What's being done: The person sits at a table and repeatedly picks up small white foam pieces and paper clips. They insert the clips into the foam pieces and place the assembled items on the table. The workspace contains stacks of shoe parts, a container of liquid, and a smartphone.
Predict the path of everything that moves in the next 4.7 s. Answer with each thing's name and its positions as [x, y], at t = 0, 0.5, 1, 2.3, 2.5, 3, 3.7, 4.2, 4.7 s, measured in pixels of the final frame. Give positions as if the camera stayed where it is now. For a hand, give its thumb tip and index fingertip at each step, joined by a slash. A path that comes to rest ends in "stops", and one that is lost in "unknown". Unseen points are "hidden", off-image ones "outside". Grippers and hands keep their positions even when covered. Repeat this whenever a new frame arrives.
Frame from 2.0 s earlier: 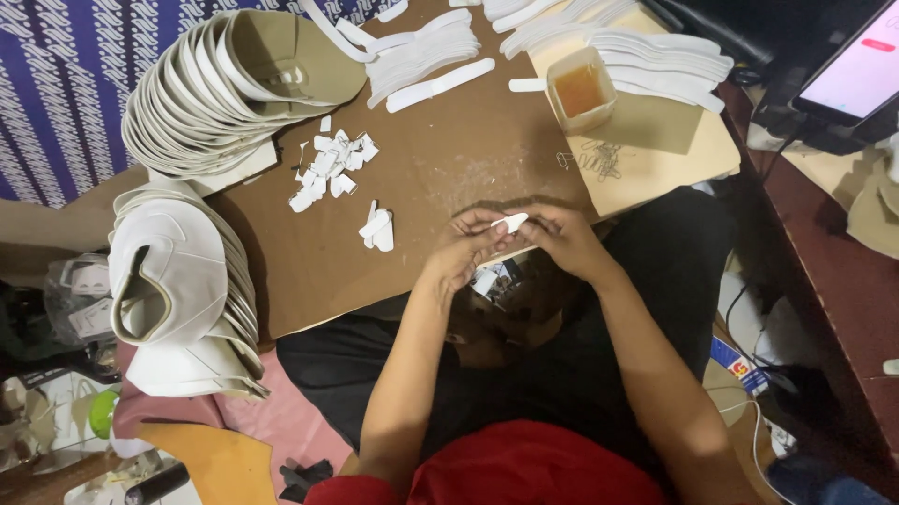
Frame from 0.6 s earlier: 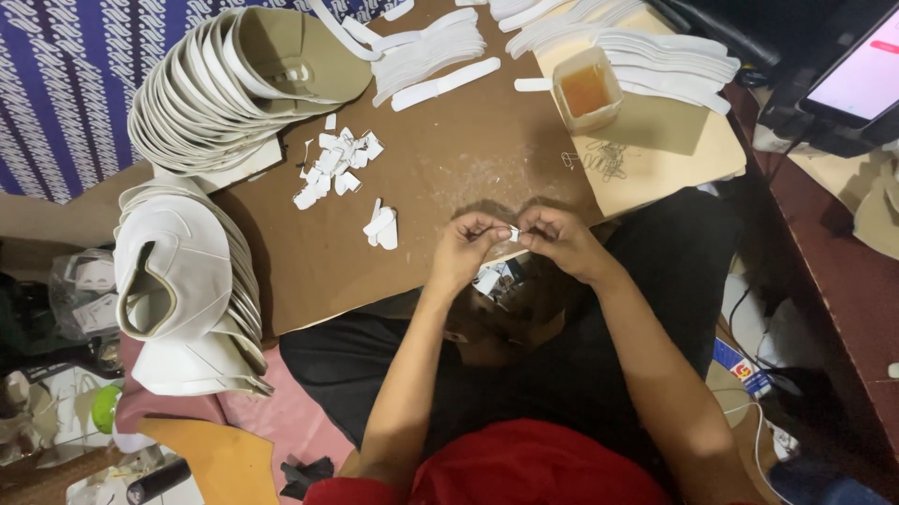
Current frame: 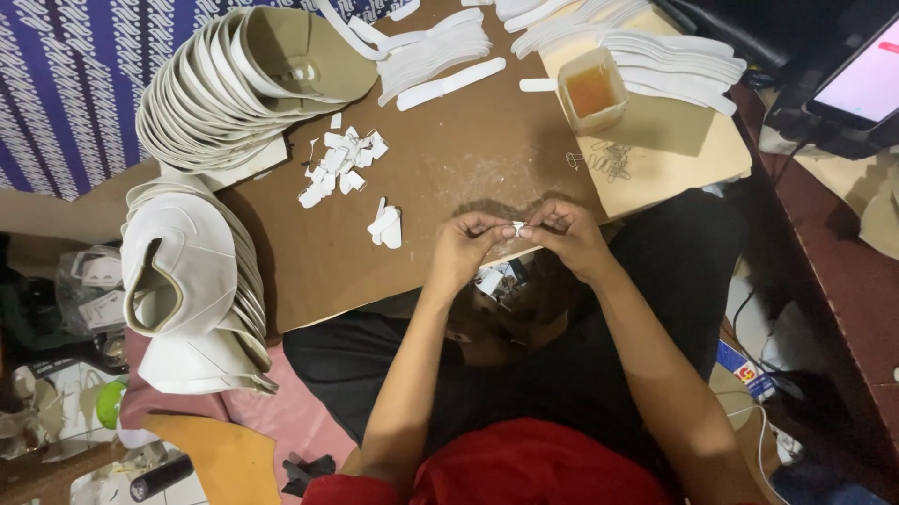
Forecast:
right hand: [522, 233]/[533, 229] [526, 229]/[524, 212] [524, 234]/[523, 224] [519, 241]/[528, 225] [516, 243]/[521, 225] [524, 232]/[529, 217] [518, 225]/[524, 206] [510, 232]/[515, 223] [513, 230]/[511, 222]

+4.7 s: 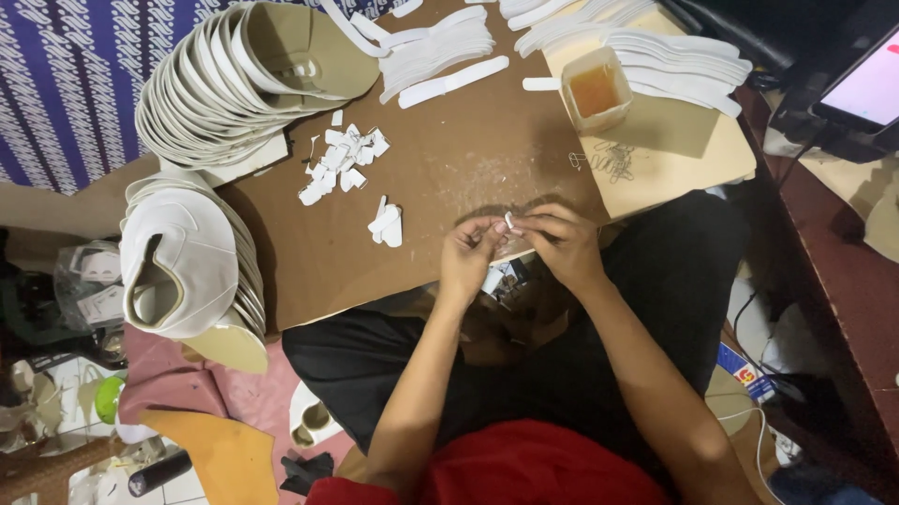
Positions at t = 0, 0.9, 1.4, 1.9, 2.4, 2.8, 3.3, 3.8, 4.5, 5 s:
small white foam piece: [508, 222] [509, 218] [505, 215] [502, 227] [500, 225] [498, 229] [506, 221] [510, 223] [380, 174] hidden
left hand: [503, 228]/[503, 223] [508, 227]/[507, 220] [498, 224]/[496, 221] [515, 232]/[511, 228] [511, 229]/[507, 232] [510, 234]/[497, 237] [516, 236]/[509, 232] [507, 230]/[502, 228] [372, 180]/[380, 173] [350, 161]/[340, 167]

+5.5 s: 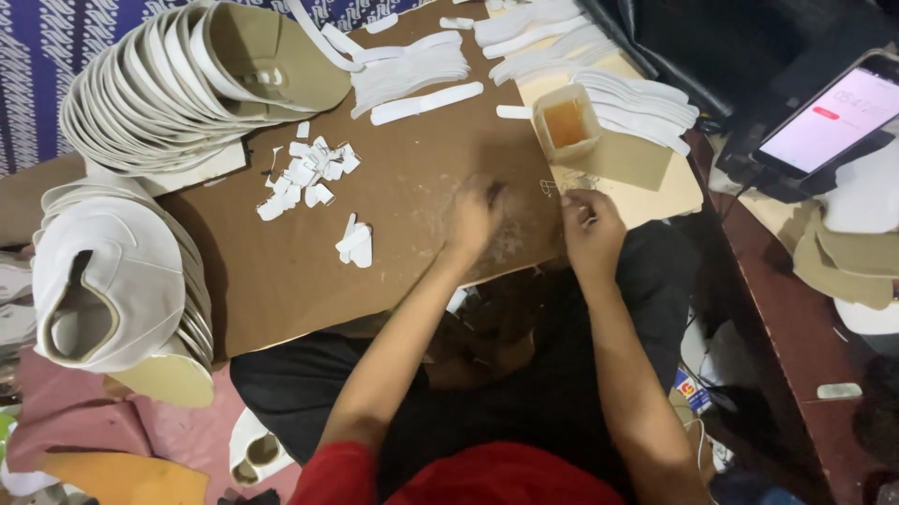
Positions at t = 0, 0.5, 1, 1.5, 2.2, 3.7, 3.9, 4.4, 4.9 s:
small white foam piece: [514, 112] [514, 112] [532, 214] [573, 201] [547, 219] [526, 239] [516, 241] [505, 232] [498, 236]
metal paper clip: hidden hidden hidden [551, 187] [528, 223] [510, 239] [513, 242] hidden hidden
left hand: [503, 190]/[500, 185] [506, 113]/[511, 109] [524, 212]/[536, 223] [548, 190]/[547, 182] [530, 221]/[525, 213] [511, 238]/[506, 239] [503, 237]/[498, 238] [495, 238]/[494, 230] [500, 240]/[493, 227]
right hand: [568, 203]/[571, 195] [545, 202]/[546, 200] [530, 223]/[539, 215] [581, 203]/[577, 201] [536, 220]/[543, 208] [511, 252]/[515, 232] [512, 255]/[515, 233] [519, 235]/[507, 232] [508, 239]/[509, 232]

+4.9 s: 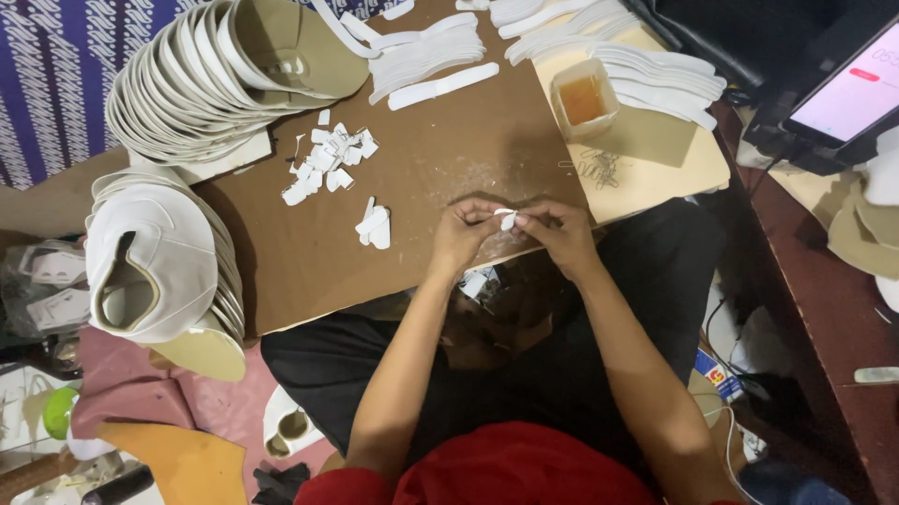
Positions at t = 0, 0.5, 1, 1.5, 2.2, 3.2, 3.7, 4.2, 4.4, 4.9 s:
left hand: [506, 220]/[500, 207] [520, 234]/[497, 203] [510, 228]/[500, 212] [507, 229]/[500, 215] [518, 224]/[509, 218] [487, 213]/[496, 220] [503, 226]/[500, 223] [499, 221]/[494, 220] [504, 220]/[499, 207] [503, 214]/[502, 210]
right hand: [513, 219]/[515, 212] [519, 217]/[520, 212] [519, 220]/[517, 216] [516, 223]/[516, 221] [515, 220]/[522, 215] [523, 214]/[521, 214] [514, 216]/[523, 198] [510, 215]/[522, 194] [510, 215]/[520, 198] [510, 216]/[512, 205]

